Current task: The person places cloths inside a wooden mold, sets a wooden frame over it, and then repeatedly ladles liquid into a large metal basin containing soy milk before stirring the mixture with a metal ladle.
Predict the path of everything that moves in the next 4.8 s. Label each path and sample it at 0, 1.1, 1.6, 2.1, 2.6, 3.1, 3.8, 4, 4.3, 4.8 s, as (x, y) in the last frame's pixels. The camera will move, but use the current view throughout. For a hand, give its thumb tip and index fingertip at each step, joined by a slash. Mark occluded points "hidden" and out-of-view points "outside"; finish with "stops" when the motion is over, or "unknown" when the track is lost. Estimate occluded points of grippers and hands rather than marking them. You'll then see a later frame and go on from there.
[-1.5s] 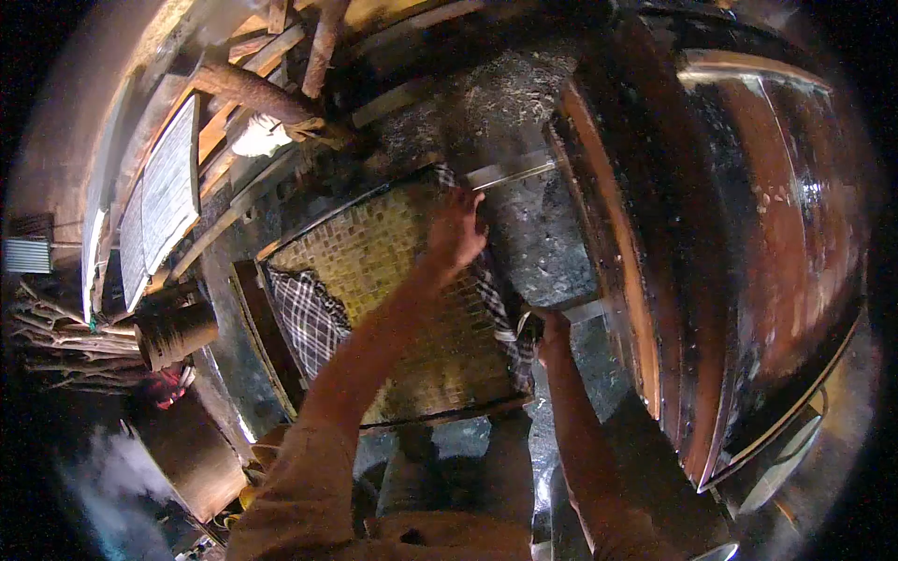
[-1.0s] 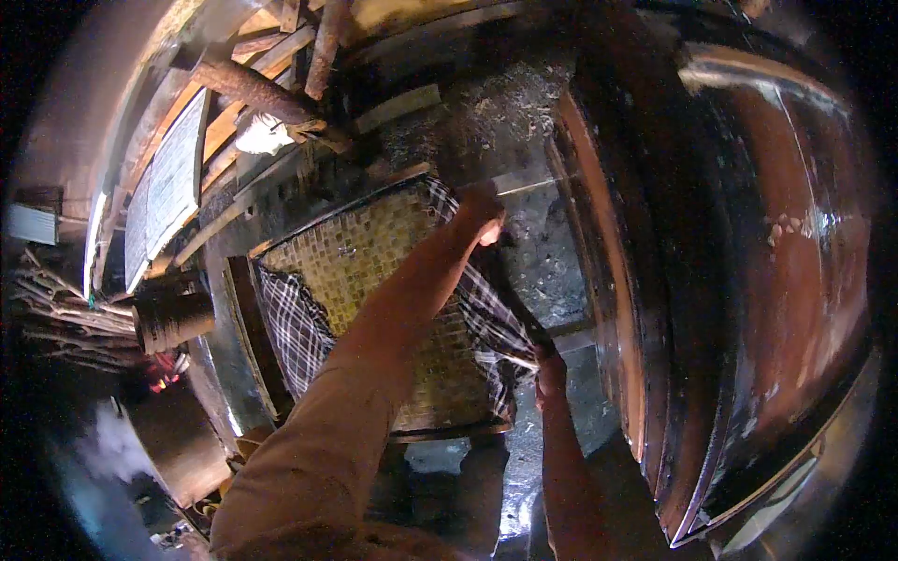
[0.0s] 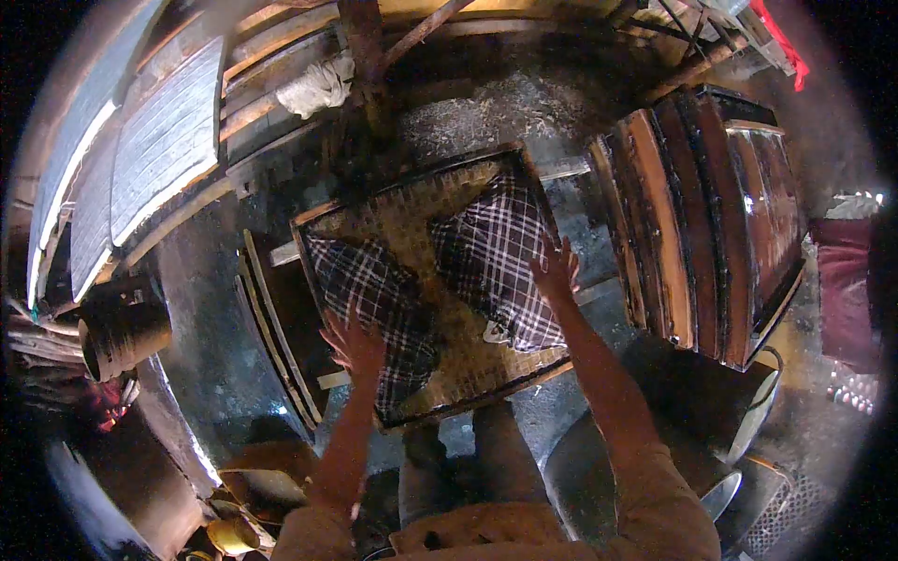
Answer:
dark wooden frame with plank panel: (258, 344) (258, 344) (258, 344) (261, 369) (280, 406) (364, 403) (454, 317) (454, 314) (454, 316) (457, 341)
left hand: (377, 325)/(358, 304) (464, 385)/(444, 364) (352, 428)/(355, 431) (308, 424)/(318, 422) (350, 496)/(355, 495) (323, 494)/(325, 490) (358, 420)/(360, 422) (360, 415)/(359, 414) (366, 409)/(366, 404) (394, 420)/(381, 411)
right hand: (530, 270)/(547, 244) (438, 350)/(431, 328) (371, 360)/(369, 342) (232, 294)/(237, 279) (253, 394)/(267, 385) (518, 423)/(516, 409) (599, 339)/(596, 334) (591, 331)/(588, 327) (579, 332)/(580, 321) (573, 344)/(577, 325)

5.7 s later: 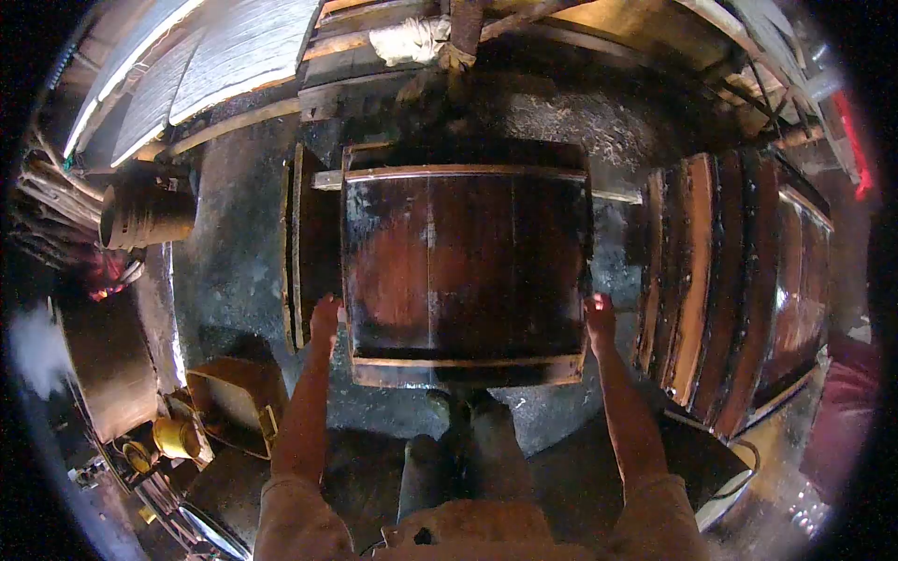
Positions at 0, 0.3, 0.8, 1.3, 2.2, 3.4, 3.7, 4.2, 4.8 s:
dark wooden frame with plank panel: (466, 269) (465, 270) (466, 270) (467, 273) (510, 277) stops
metal ladle with wooden handle: hidden hidden hidden hidden outside outside (195, 542) (168, 485) (173, 524)
left hand: (345, 306)/(341, 301) (342, 235)/(343, 245) (334, 218)/(342, 252) (335, 225)/(342, 258) (366, 510)/(370, 511) outside outside outside outside
right hand: (594, 293)/(592, 291) (594, 242)/(588, 246) (593, 257)/(597, 261) (581, 260)/(595, 254) (553, 431)/(555, 441) (231, 516)/(235, 514) (195, 552)/(213, 557) (187, 515)/(186, 515) (189, 535)/(187, 532)

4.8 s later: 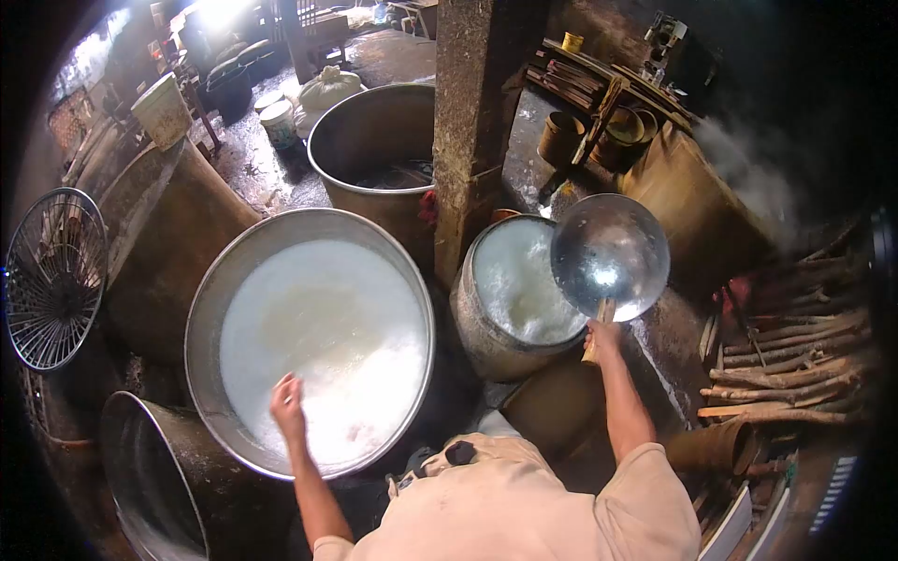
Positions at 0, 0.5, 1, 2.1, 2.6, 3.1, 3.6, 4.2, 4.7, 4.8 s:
metal ladle with wooden handle: (609, 261) (544, 272) (524, 276) (328, 354) (340, 353) (485, 225) (536, 275) (528, 276) (474, 280) (434, 294)
left hand: (296, 383)/(297, 380) (383, 523)/(384, 523) (377, 518)/(378, 517) (269, 472)/(282, 473) (265, 471)/(279, 473) (325, 496)/(325, 487) (386, 510)/(389, 513) (334, 512)/(332, 510) (280, 482)/(286, 470) (280, 477)/(293, 475)
right hand: (589, 322)/(593, 322) (558, 309)/(561, 308) (546, 320)/(551, 320) (347, 410)/(349, 408) (365, 387)/(369, 384) (517, 262)/(527, 261) (549, 314)/(550, 314) (556, 324)/(560, 323) (514, 332)/(517, 328) (474, 347)/(476, 343)

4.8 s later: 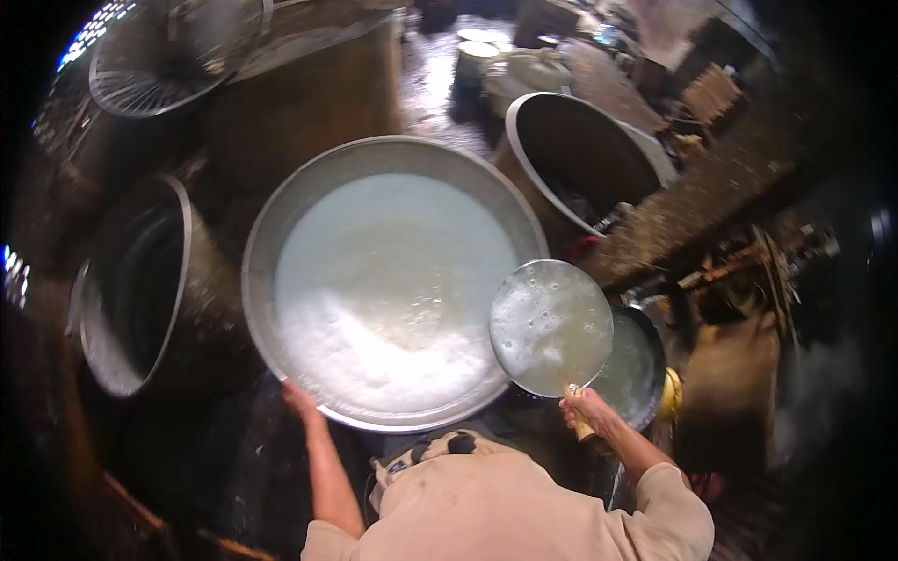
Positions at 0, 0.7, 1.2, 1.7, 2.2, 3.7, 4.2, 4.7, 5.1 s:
metal ladle with wooden handle: (550, 330) (384, 304) (519, 249) (644, 357) (613, 355) (382, 301) (448, 281) (638, 330) (610, 363)
left hand: (283, 379)/(293, 382) (285, 378)/(295, 387) (280, 387)/(291, 382) (357, 443)/(358, 443) (356, 451)/(353, 449) (291, 382)/(299, 389) (290, 382)/(298, 390) (306, 399)/(311, 400) (325, 449)/(326, 447)
right hand: (562, 404)/(566, 402) (392, 364)/(394, 362) (548, 305)/(561, 304) (644, 406)/(651, 401) (588, 397)/(589, 397) (388, 365)/(390, 365) (475, 329)/(480, 330) (648, 379)/(652, 383) (597, 401)/(599, 405)

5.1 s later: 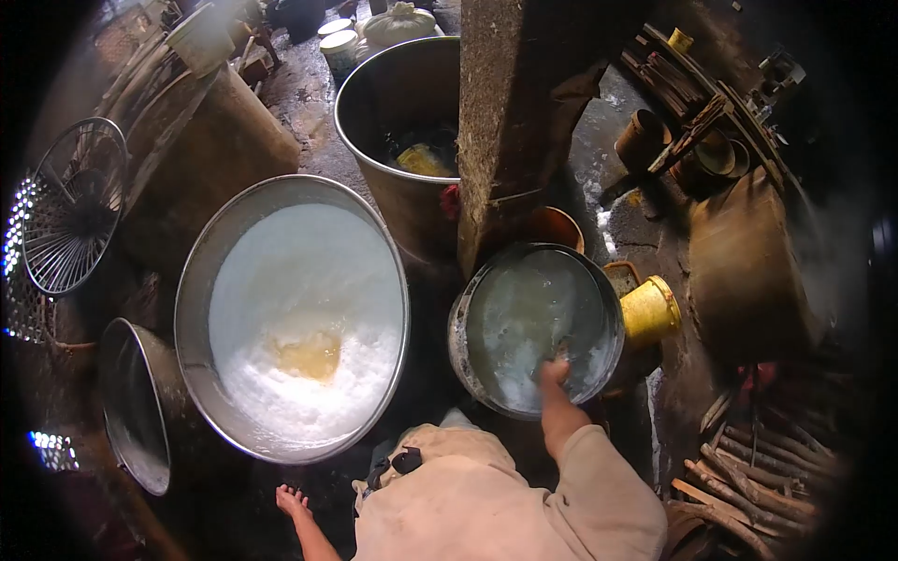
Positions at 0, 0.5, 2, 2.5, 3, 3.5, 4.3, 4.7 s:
metal ladle with wooden handle: (550, 311) (527, 313) (274, 353) (329, 313) (553, 276) (528, 315) (543, 318) (447, 331)
left hand: (277, 487)/(283, 484) (281, 489)/(284, 485) (229, 443)/(242, 445) (232, 442)/(245, 445) (252, 456)/(264, 444) (297, 482)/(299, 481) (259, 470)/(261, 469) (241, 442)/(252, 439)
right hand: (547, 361)/(553, 364) (519, 374)/(519, 373) (301, 406)/(302, 405) (366, 353)/(368, 353) (593, 337)/(606, 333) (522, 372)/(523, 371) (561, 388)/(564, 390) (491, 408)/(493, 407)

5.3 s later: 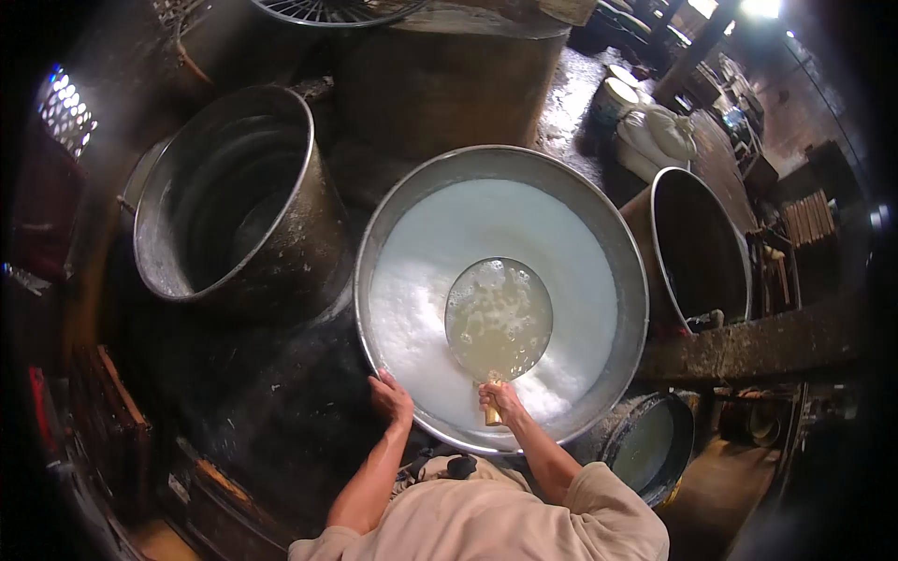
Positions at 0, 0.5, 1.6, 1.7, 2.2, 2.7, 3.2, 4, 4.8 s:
metal ladle with wooden handle: (498, 321) (499, 320) (463, 240) (439, 235) (444, 295) (528, 375) (614, 317) (482, 343) (425, 248)
left hand: (383, 369)/(381, 380) (383, 371)/(382, 381) (369, 381)/(371, 382) (345, 384)/(350, 380) (298, 369)/(302, 364) (371, 352)/(354, 332) (383, 373)/(359, 338) (370, 363)/(355, 335) (364, 331)/(354, 309)
right hand: (482, 388)/(483, 389) (495, 383)/(496, 381) (515, 276)/(521, 254) (481, 268)/(489, 246) (478, 319)/(482, 305) (553, 401)/(559, 390) (641, 363)/(648, 343) (511, 388)/(517, 377) (460, 277)/(467, 267)

